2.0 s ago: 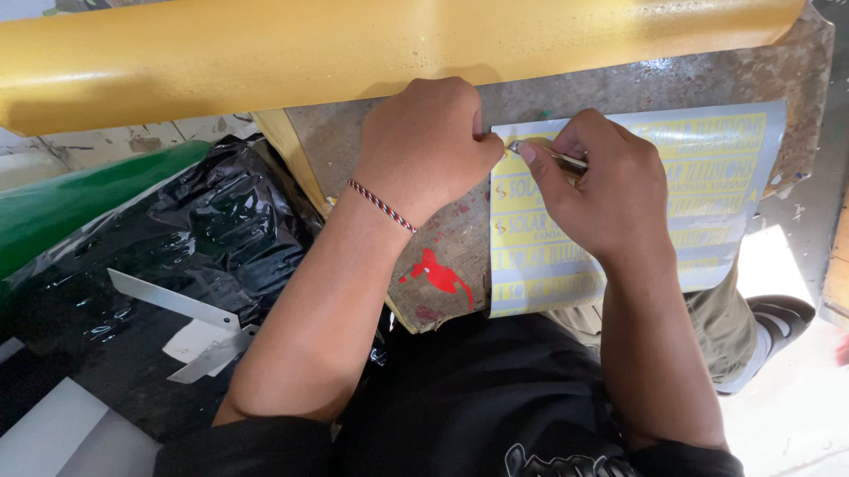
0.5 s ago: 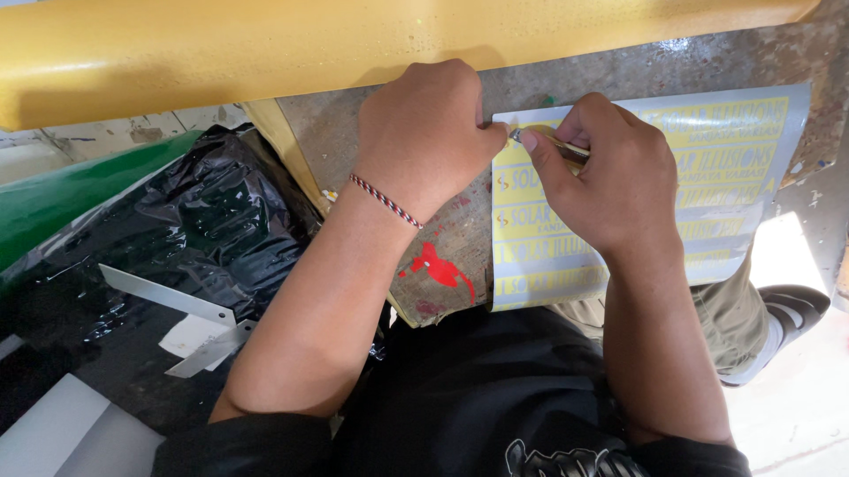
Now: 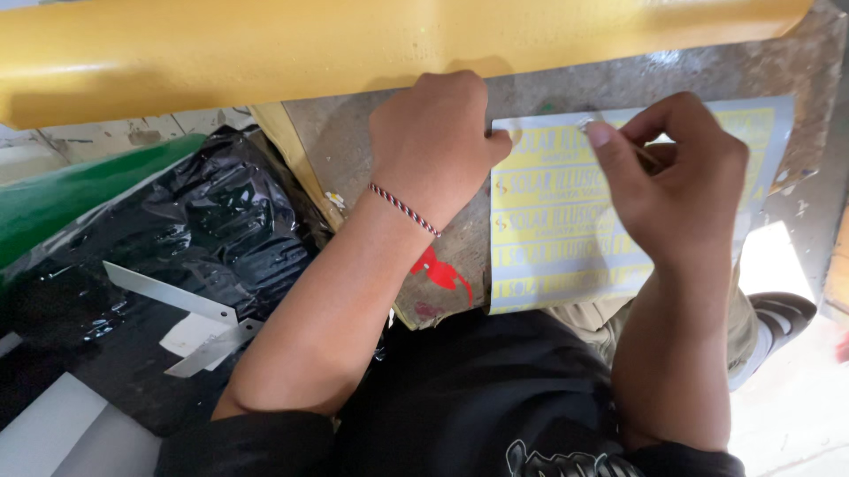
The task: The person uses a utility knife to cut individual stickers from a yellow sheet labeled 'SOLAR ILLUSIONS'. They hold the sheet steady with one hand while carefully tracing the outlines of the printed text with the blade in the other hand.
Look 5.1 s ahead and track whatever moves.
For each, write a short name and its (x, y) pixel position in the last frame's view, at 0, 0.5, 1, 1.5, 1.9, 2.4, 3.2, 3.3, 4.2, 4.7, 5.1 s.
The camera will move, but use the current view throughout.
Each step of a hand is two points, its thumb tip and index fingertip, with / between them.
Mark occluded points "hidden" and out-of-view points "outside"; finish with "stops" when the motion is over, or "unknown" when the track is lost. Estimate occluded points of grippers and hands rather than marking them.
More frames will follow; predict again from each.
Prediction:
metal utility knife: (642, 154) outside outside outside outside outside outside outside outside outside outside
left hand: (500, 136)/(468, 135) (481, 117)/(538, 24) (484, 123)/(525, 26) (483, 121)/(529, 24) (482, 119)/(527, 27) (486, 119)/(529, 27) (487, 119)/(525, 31) (488, 119)/(526, 30) (486, 117)/(525, 27) (486, 121)/(527, 28) (487, 125)/(525, 29)
right hand: (599, 124)/(630, 143) outside outside outside outside/(625, 2) outside outside outside outside outside outside

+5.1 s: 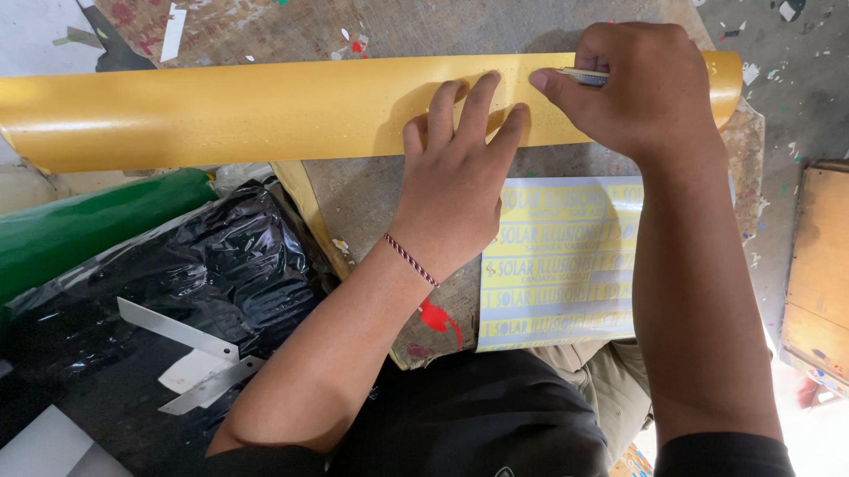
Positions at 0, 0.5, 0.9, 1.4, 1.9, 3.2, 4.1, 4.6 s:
metal utility knife: (589, 77) (601, 71) (598, 76) (595, 77) (593, 79) (595, 78) (600, 79) (621, 173)
right hand: (548, 82)/(589, 71) (557, 78)/(599, 85) (558, 83)/(595, 72) (553, 81)/(591, 83) (549, 85)/(593, 86) (555, 84)/(597, 86) (559, 85)/(596, 82) (569, 171)/(606, 181)

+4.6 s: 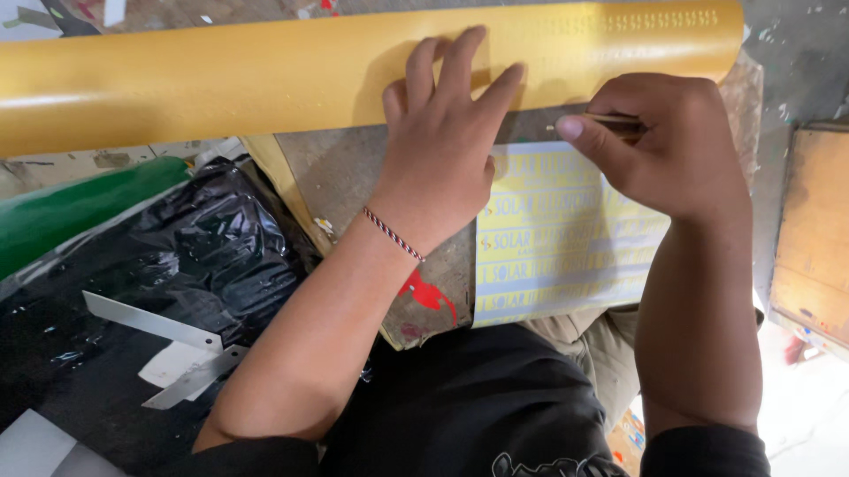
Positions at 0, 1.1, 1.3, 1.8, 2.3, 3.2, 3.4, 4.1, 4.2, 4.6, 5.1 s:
metal utility knife: (618, 125) (573, 201) (566, 190) (564, 178) (559, 145) stops
left hand: (482, 158)/(519, 71) (485, 197)/(469, 178) (482, 189)/(471, 175) (481, 185)/(471, 166) (476, 187)/(465, 169) (488, 174)/(462, 165) (486, 172)/(463, 164) (491, 171)/(464, 155) (490, 169)/(466, 153) (486, 175)/(466, 167) (487, 174)/(464, 160)
right hand: (562, 125)/(601, 135) (542, 209)/(559, 202) (533, 199)/(559, 190) (528, 191)/(555, 178) (524, 164)/(552, 145) stops

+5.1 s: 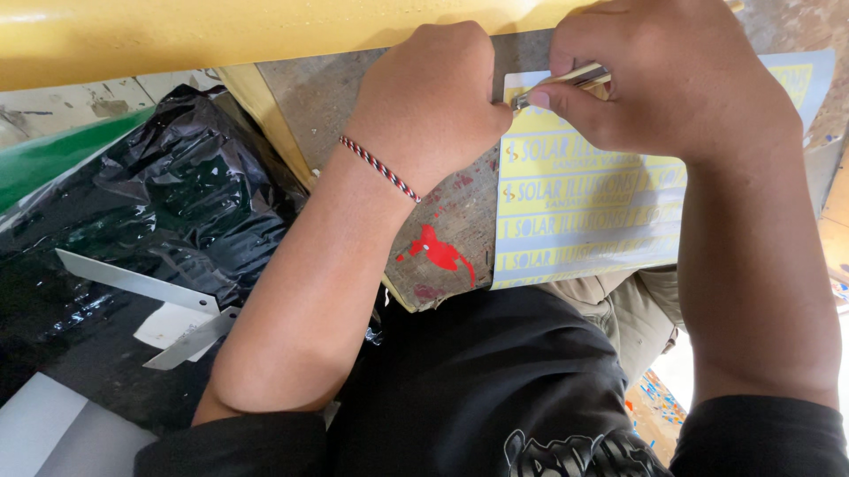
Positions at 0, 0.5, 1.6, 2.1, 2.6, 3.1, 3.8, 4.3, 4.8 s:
metal utility knife: (582, 78) (597, 70) (654, 133) (656, 134) (657, 132) (655, 130) (688, 123) outside outside
left hand: (495, 112)/(468, 96) (493, 112)/(469, 91) (507, 113)/(482, 124) (518, 96)/(478, 137) (524, 63)/(491, 119) outside/(494, 37) outside (507, 15)/outside (513, 25)/outside
right hand: (542, 105)/(572, 74) (560, 90)/(595, 73) (615, 124)/(644, 125) (616, 125)/(641, 125) (619, 121)/(642, 122) (619, 121)/(637, 119) (649, 112)/(664, 113) outside outside

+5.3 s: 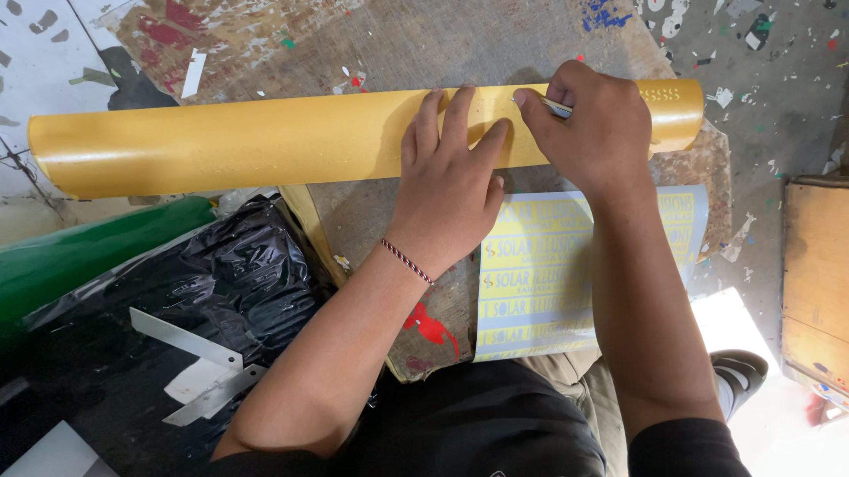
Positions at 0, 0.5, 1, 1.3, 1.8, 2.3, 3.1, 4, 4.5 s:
metal utility knife: (558, 109) (556, 111) (557, 113) (558, 112) (563, 114) (602, 242) (554, 277) (548, 250) (545, 248)
left hand: (494, 181)/(501, 126) (497, 184)/(502, 125) (497, 185)/(500, 127) (498, 186)/(501, 128) (496, 186)/(501, 130) (503, 173)/(507, 142) (479, 254)/(466, 260) (480, 250)/(471, 232) (483, 247)/(475, 226)
right hand: (523, 96)/(557, 103) (522, 98)/(555, 106) (519, 99)/(556, 109) (519, 100)/(557, 111) (525, 102)/(561, 114) (558, 234)/(591, 240) (522, 269)/(549, 277) (514, 247)/(546, 246) (513, 248)/(545, 245)

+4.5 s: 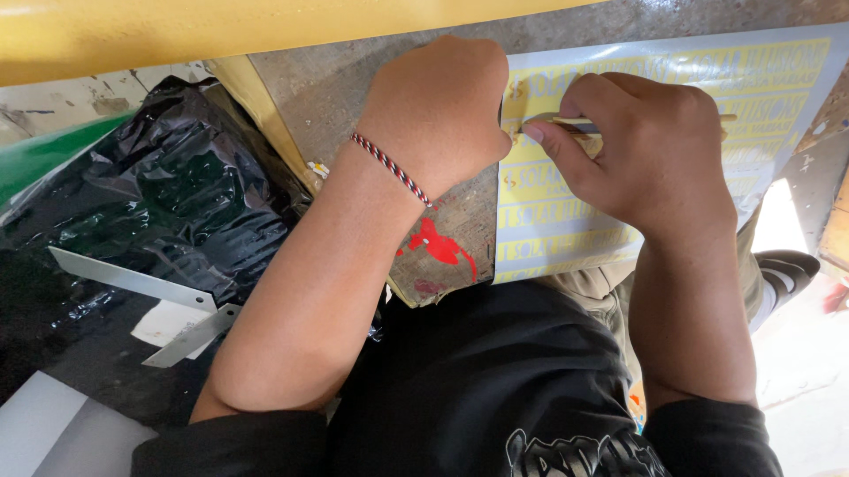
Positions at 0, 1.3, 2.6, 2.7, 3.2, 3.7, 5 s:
metal utility knife: (577, 125) (622, 108) outside outside outside outside outside
left hand: (487, 128)/(477, 97) (506, 113)/(488, 90) (508, 21)/outside (508, 22)/outside (510, 23)/outside (510, 25)/outside outside
right hand: (531, 128)/(578, 120) (583, 117)/(624, 114) outside outside outside outside outside

